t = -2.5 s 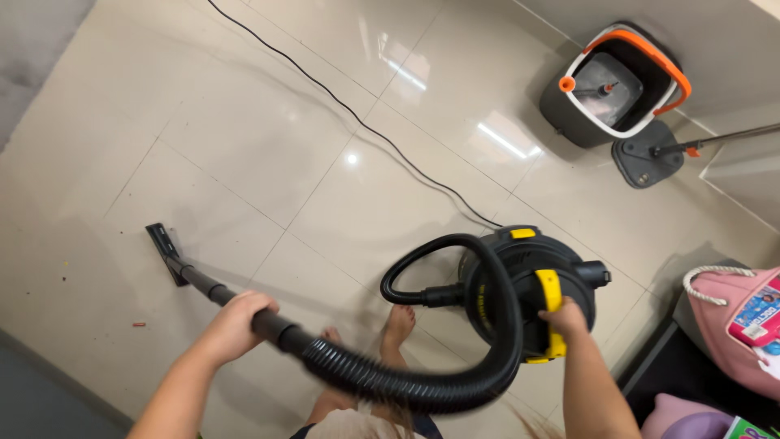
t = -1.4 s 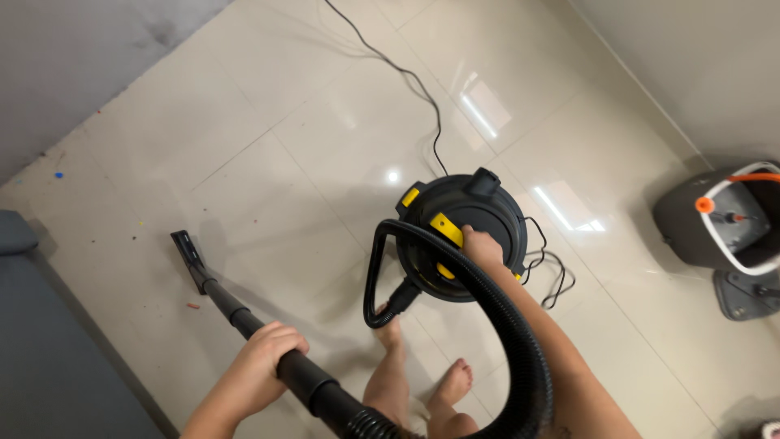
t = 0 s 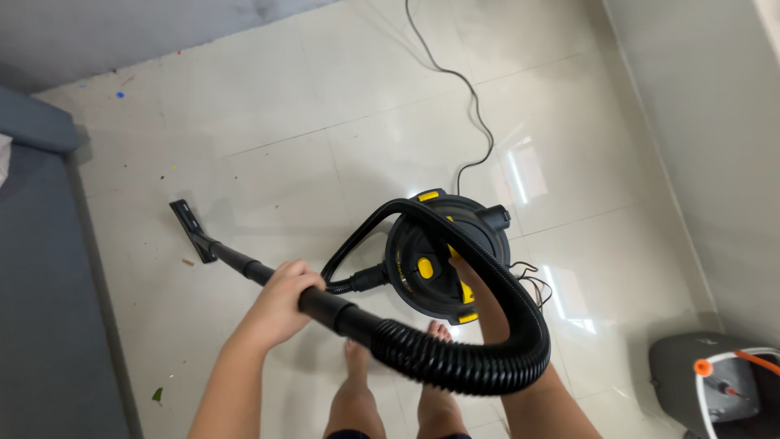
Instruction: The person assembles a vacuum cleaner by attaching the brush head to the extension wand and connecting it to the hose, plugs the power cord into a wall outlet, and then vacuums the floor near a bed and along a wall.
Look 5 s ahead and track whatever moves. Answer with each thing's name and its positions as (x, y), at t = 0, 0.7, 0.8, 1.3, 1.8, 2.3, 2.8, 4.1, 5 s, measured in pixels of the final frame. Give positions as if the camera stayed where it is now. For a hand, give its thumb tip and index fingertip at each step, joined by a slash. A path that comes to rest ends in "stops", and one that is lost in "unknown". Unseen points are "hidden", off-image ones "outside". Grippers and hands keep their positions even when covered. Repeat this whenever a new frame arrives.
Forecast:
black and yellow vacuum canister: (446, 257) (450, 272) (450, 272) (450, 272) (450, 272) (450, 272) (495, 280) (469, 316) (462, 302)
black wand with brush head: (250, 267) (244, 278) (241, 281) (232, 325) (213, 373) (221, 389) (266, 319) (298, 306) (203, 289)
black ribbed vacuum hose: (518, 305) (469, 255) (465, 253) (452, 389) (434, 411) (423, 424) (451, 436) outside (385, 434)
left hand: (312, 306)/(318, 294) (349, 279)/(348, 262) (349, 280)/(344, 262) (301, 337)/(317, 324) (280, 393)/(294, 395) (302, 426)/(313, 421) (313, 409)/(321, 392) (329, 398)/(334, 388) (263, 312)/(292, 310)
right hand: (454, 280)/(454, 271) (440, 221)/(463, 139) (430, 255)/(444, 176) outside/(345, 398) (422, 300)/(426, 291) (457, 288)/(447, 263) (544, 303)/(540, 297) (514, 346)/(506, 337) outside/(371, 413)

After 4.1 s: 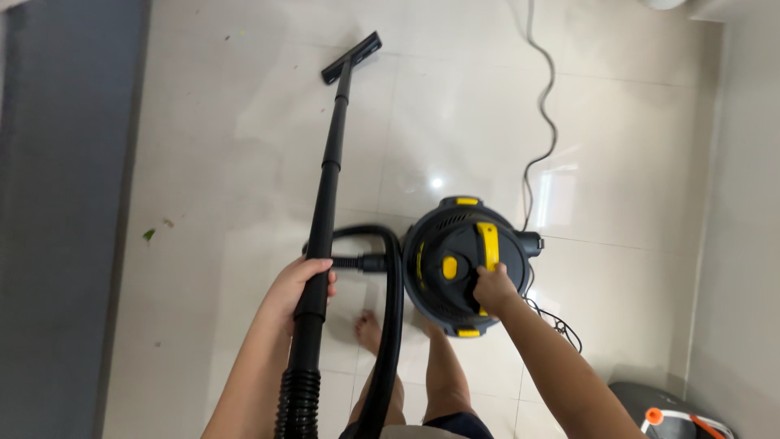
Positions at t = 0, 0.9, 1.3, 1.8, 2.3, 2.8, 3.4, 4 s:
black wand with brush head: (330, 168) (263, 97) (276, 111) (143, 44) (223, 88) (215, 29) (208, 145) (215, 127)
black ribbed vacuum hose: (388, 360) (372, 296) (425, 245) (469, 132) (475, 202) (446, 86) (384, 265) (430, 275)
left hand: (327, 259)/(331, 259) (305, 147)/(330, 159) (330, 187)/(353, 193) (218, 201)/(239, 192) (261, 45)/(292, 61) outside (290, 133)/(293, 149) (273, 112)/(298, 119)
right hand: (496, 311)/(492, 301) (366, 343)/(369, 269) (419, 266)/(424, 211) (340, 75)/(366, 38) (379, 143)/(388, 80) outside (250, 198)/(296, 206) (287, 192)/(313, 190)

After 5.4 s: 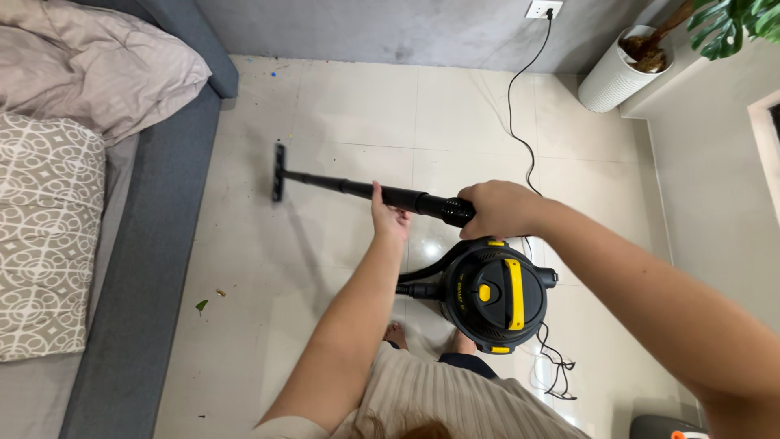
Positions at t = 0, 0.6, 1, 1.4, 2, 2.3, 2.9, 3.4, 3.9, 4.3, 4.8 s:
black wand with brush head: (349, 187) (336, 175) (326, 155) (314, 147) (339, 190) (329, 185) (294, 225) (259, 262) (255, 258) (246, 271) (240, 258)
black ribbed vacuum hose: (461, 249) (528, 194) (467, 242) (460, 245) (529, 211) (451, 254) (453, 189) (400, 202) (393, 172) (317, 185) (381, 198)
left hand: (378, 180)/(396, 196) (379, 190)/(379, 202) (367, 159)/(375, 164) (358, 159)/(356, 175) (381, 199)/(385, 207) (365, 191)/(367, 201) (323, 218)/(328, 228) (296, 242)/(304, 255) (299, 234)/(305, 247) (278, 256)/(288, 262) (286, 245)/(287, 253)
right hand: (473, 237)/(470, 221) (450, 250)/(448, 227) (453, 227)/(453, 207) (455, 231)/(444, 192) (444, 255)/(432, 226) (420, 254)/(406, 206) (447, 187)/(429, 182) (400, 214)/(382, 189) (394, 195)/(384, 149) (334, 218)/(301, 178) (382, 223)/(371, 188)

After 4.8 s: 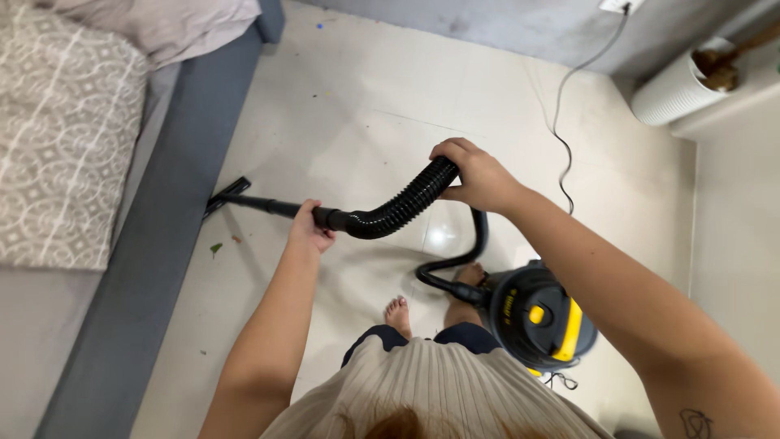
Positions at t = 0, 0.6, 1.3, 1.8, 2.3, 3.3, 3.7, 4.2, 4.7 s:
black wand with brush head: (273, 206) (297, 199) (370, 207) (466, 218) (469, 235) (442, 195) (416, 178) (397, 205) (424, 206)
black ribbed vacuum hose: (441, 171) (489, 220) (565, 271) (739, 351) (779, 354) (532, 285) (480, 266) (606, 290) (652, 335)
left hand: (320, 202)/(319, 210) (349, 197)/(349, 206) (424, 218)/(419, 226) (525, 235)/(520, 243) (532, 241)/(526, 251) (458, 232)/(452, 237) (407, 210)/(406, 218) (435, 223)/(430, 230) (462, 232)/(456, 237)
right hand: (437, 197)/(433, 158) (490, 239)/(487, 207) (559, 291)/(561, 271) (619, 299)/(625, 280) (685, 321)/(680, 291) (524, 280)/(522, 268) (479, 274)/(486, 259) (585, 306)/(616, 288) (557, 297)/(555, 288)

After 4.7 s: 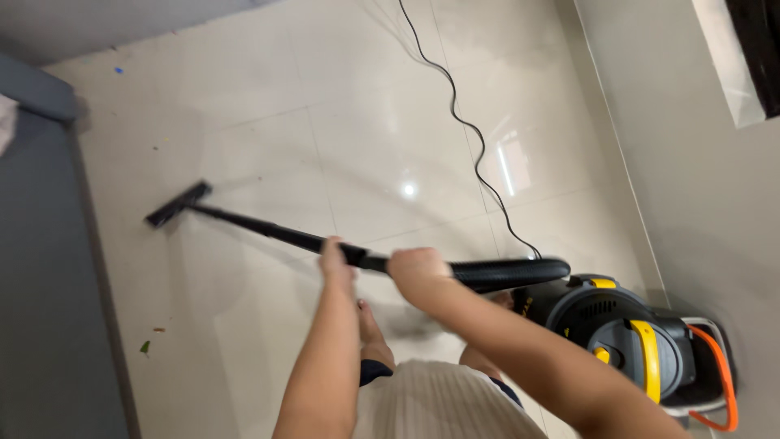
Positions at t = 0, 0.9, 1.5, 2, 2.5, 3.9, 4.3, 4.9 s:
black wand with brush head: (271, 229) (259, 221) (246, 208) (239, 183) (252, 183) (259, 188) (262, 193) (257, 185)
black ribbed vacuum hose: (518, 272) (454, 185) (422, 243) (383, 255) (388, 384) (364, 380) (365, 378) (341, 365)
left hand: (328, 233)/(328, 239) (277, 251)/(279, 250) (255, 217)/(257, 220) (253, 172)/(265, 179) (289, 177)/(300, 184) (304, 200)/(312, 206) (313, 211)/(320, 215) (305, 209)/(317, 218)
right hand: (409, 278)/(407, 267) (525, 84)/(524, 57) (538, 1)/(503, 49) (472, 37)/(423, 81) (325, 205)/(323, 252) (313, 287)/(318, 251) (319, 272)/(312, 275) (300, 264)/(300, 247)

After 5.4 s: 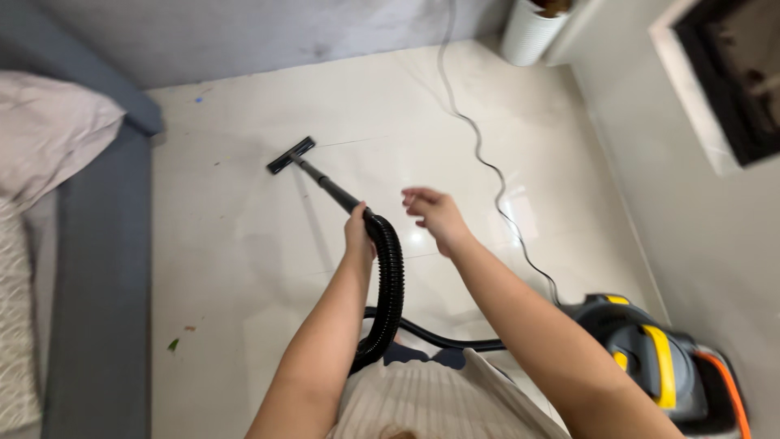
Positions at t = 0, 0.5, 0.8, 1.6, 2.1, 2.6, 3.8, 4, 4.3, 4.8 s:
black wand with brush head: (325, 182) (419, 225) (438, 250) (392, 305) (320, 392) (285, 382) (209, 268) (179, 254) (180, 247) (273, 228)
black ribbed vacuum hose: (384, 323) (443, 405) outside outside outside outside (374, 335) (336, 331) (343, 314) (457, 273)
left hand: (362, 203)/(370, 212) (445, 270)/(447, 280) (464, 323)/(465, 326) (455, 375)/(465, 376) (392, 425)/(411, 426) (281, 427)/(287, 429) (198, 375)/(205, 376) (185, 351)/(192, 354) (179, 356)/(186, 360) (208, 316)/(208, 320)
right hand: (410, 201)/(403, 195) (569, 291)/(560, 285) (578, 373)/(596, 358) (469, 384)/(462, 365) outside/(415, 421) (370, 426)/(364, 380) (293, 272)/(284, 254) (257, 261)/(252, 246) (261, 253)/(254, 235) (359, 229)/(350, 211)

